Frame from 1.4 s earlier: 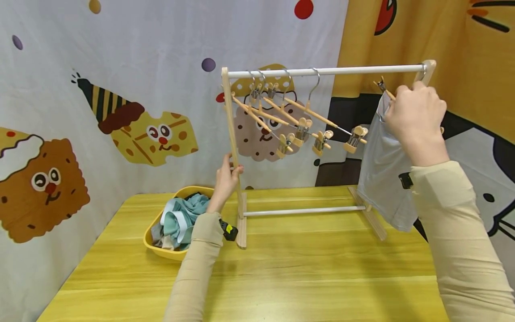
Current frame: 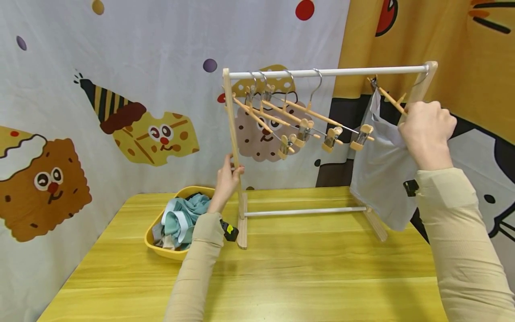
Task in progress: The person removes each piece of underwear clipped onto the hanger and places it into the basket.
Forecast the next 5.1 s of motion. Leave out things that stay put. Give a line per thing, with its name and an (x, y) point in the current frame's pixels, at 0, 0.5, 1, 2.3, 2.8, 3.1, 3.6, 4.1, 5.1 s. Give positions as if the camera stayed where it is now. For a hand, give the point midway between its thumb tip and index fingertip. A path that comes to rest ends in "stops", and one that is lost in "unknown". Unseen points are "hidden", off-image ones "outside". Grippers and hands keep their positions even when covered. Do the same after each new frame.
gray underwear: (386, 168) (385, 165) (381, 170) (368, 199) (365, 211) (362, 216) (359, 223) (355, 233) (341, 234)
wooden clip hanger: (400, 109) (399, 103) (394, 108) (371, 140) (364, 151) (359, 160) (351, 171) (339, 182) (332, 189)
left hand: (241, 159) (241, 159) (241, 160) (241, 159) (241, 159) (240, 159) (250, 166) (279, 168) (279, 177)
right hand: (414, 117) (416, 117) (412, 124) (392, 152) (385, 165) (379, 173) (373, 184) (362, 195) (357, 202)

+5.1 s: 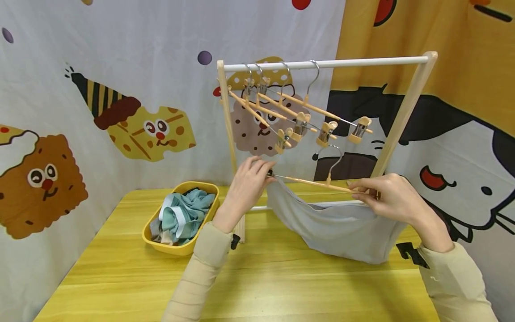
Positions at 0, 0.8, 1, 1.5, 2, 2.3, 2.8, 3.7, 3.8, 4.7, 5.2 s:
gray underwear: (338, 229) (332, 229) (330, 229) (327, 228) (323, 227) (323, 227) (346, 246) (345, 246) (345, 246) (345, 241) (343, 240)
wooden clip hanger: (328, 184) (329, 188) (329, 188) (327, 188) (326, 187) (325, 187) (323, 186) (317, 187) (316, 187) (310, 183) (305, 182)
left hand: (276, 172) (273, 181) (273, 181) (269, 183) (266, 180) (264, 180) (264, 182) (302, 186) (303, 188) (295, 184) (290, 183)
right hand: (354, 196) (358, 198) (357, 197) (355, 196) (351, 194) (354, 194) (351, 194) (345, 194) (346, 194) (359, 189) (372, 185)

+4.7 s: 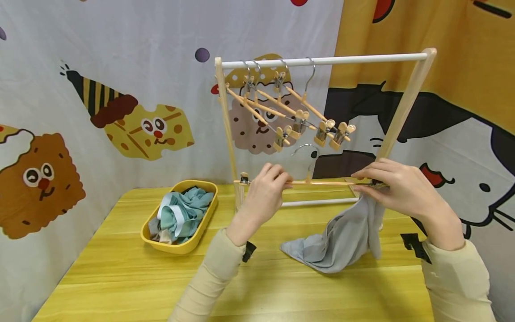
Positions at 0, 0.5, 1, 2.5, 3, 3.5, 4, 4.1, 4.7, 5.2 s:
gray underwear: (344, 240) (341, 238) (341, 237) (333, 253) (333, 253) (333, 253) (333, 253) (333, 253) (333, 253) (345, 256)
left hand: (294, 183) (289, 182) (289, 182) (289, 181) (292, 181) (293, 182) (299, 181) (302, 181) (342, 233) (351, 263)
right hand: (357, 188) (371, 183) (372, 180) (367, 178) (345, 179) (332, 184) (337, 185) (339, 185) (342, 184) (343, 185)

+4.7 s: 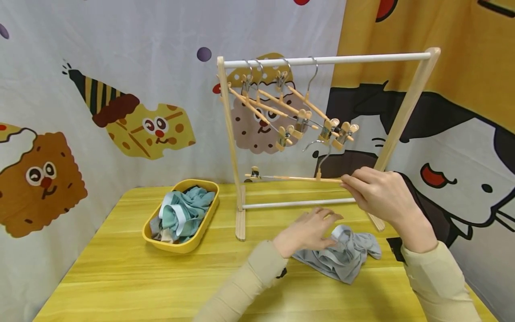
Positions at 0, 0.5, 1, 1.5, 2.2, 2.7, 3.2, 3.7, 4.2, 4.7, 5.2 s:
gray underwear: (340, 256) (347, 257) (347, 255) (334, 252) (279, 225) (227, 178) (191, 178) (195, 194) (190, 196) (186, 198) (182, 204)
wooden clip hanger: (318, 179) (319, 180) (320, 180) (323, 181) (332, 179) (333, 180) (334, 180) (332, 182) (332, 184) (341, 186) (349, 184)
left hand: (343, 233) (353, 263) (348, 259) (333, 250) (280, 219) (218, 180) (181, 177) (189, 197) (189, 203) (199, 189) (236, 151)
right hand: (345, 184) (345, 185) (346, 185) (350, 185) (359, 183) (360, 185) (360, 186) (359, 187) (359, 188) (370, 190) (378, 187)

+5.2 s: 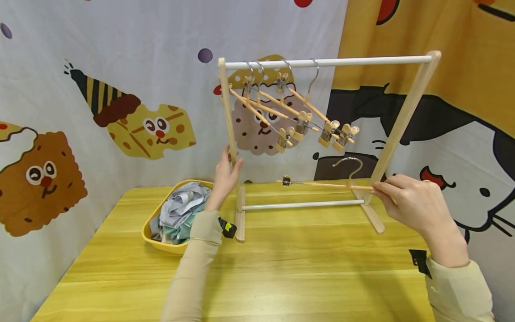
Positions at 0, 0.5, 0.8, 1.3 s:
wooden clip hanger: (348, 186) (360, 176) (373, 153) hidden
right hand: (378, 189) (389, 180) (404, 163) unknown

